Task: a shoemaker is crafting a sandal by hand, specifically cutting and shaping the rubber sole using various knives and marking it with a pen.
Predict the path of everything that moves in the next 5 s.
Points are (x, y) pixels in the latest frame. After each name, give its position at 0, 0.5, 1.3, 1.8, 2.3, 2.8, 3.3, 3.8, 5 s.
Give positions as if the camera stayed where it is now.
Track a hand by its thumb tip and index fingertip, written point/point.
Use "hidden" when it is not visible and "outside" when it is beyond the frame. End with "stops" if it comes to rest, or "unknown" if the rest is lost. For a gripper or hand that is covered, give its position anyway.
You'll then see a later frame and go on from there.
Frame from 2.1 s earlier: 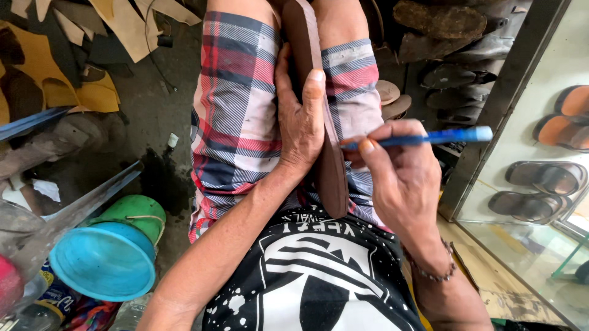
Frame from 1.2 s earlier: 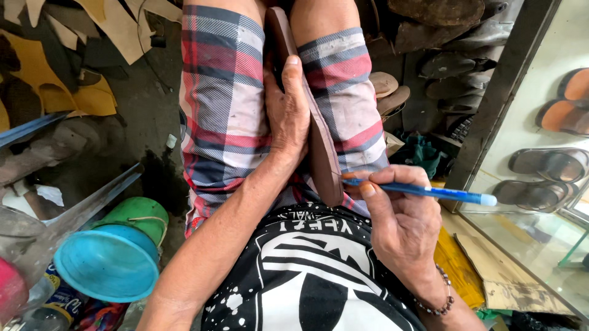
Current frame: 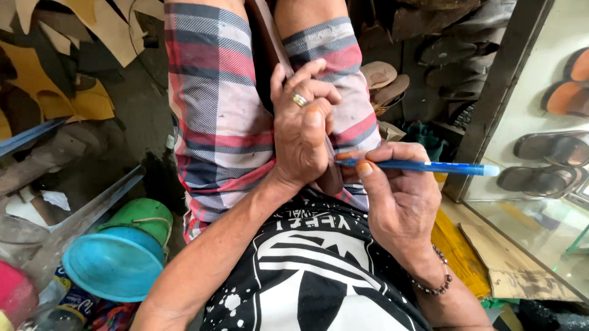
brown rubber sandal sole: (280, 57) (273, 51) (326, 120) (327, 120) (329, 119) (331, 118) (329, 118) (328, 119) (338, 95)
blue ballpoint pen: (418, 166) (425, 169) (439, 179) (444, 193) (451, 195) (451, 189) (450, 202) (443, 210) (464, 118)
left hand: (309, 115)/(329, 134) (300, 91)/(322, 123) (297, 72)/(323, 113) (292, 63)/(323, 109) (293, 60)/(323, 108) (292, 57)/(323, 104) (292, 53)/(323, 101) (287, 45)/(320, 97) (296, 7)/(330, 78)
right hand: (366, 164)/(373, 161) (371, 162)/(379, 161) (382, 167)/(393, 165) (385, 175)/(401, 175) (387, 175)/(404, 175) (389, 174)/(405, 173) (388, 181)/(407, 180) (384, 188)/(403, 187) (393, 101)/(412, 100)

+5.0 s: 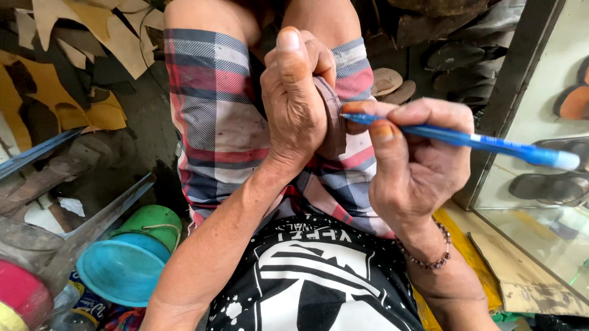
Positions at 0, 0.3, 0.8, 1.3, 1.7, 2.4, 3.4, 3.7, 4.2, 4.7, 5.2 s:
brown rubber sandal sole: (331, 115) (332, 114) (333, 111) (334, 109) (334, 110) (311, 112) (302, 102) (302, 98) (301, 97) (299, 97) (296, 98)
blue ballpoint pen: (456, 138) (453, 155) (453, 158) (449, 166) (443, 170) (461, 79) (439, 82) (447, 105) (447, 111) (438, 107) (430, 119)
left hand: (285, 35)/(324, 96) (285, 33)/(325, 94) (287, 31)/(322, 92) (288, 30)/(324, 90) (286, 27)/(323, 89) outside/(285, 62) outside/(278, 57) outside/(275, 54) outside/(275, 57) outside/(275, 51) outside/(271, 51)
right hand: (385, 120)/(405, 119) (385, 136)/(403, 137) (384, 139)/(403, 137) (385, 144)/(403, 144) (384, 150)/(400, 149) (365, 84)/(383, 80) (359, 79)/(376, 74) (366, 96)/(384, 94) (366, 98)/(386, 95) (365, 99)/(382, 97) (358, 110)/(376, 105)

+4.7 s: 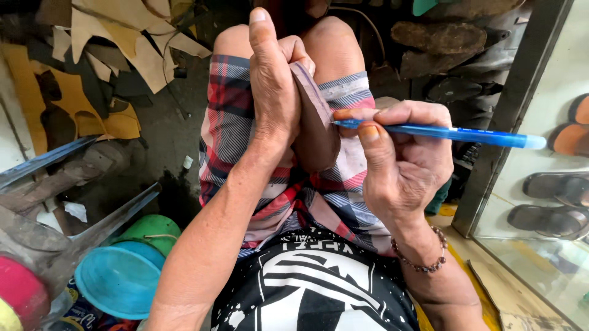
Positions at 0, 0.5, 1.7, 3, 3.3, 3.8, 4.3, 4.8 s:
brown rubber sandal sole: (315, 117) (312, 118) (319, 136) (313, 143) stops
blue ballpoint pen: (437, 132) (430, 142) (490, 119) (429, 116) (430, 100) (433, 106) (434, 137) (426, 163)
left hand: (257, 12)/(296, 77) (252, 10)/(292, 77) (257, 10)/(301, 33) (282, 39)/(288, 65) (285, 37)/(291, 63) (285, 38)/(294, 61) (288, 38)/(294, 62) (288, 41)/(294, 64)
right hand: (374, 122)/(389, 121) (368, 131)/(383, 128) (392, 106)/(412, 99) (366, 107)/(378, 105) (366, 95)/(380, 93) (369, 102)/(382, 100) (375, 131)/(388, 128) (376, 149)/(390, 147)

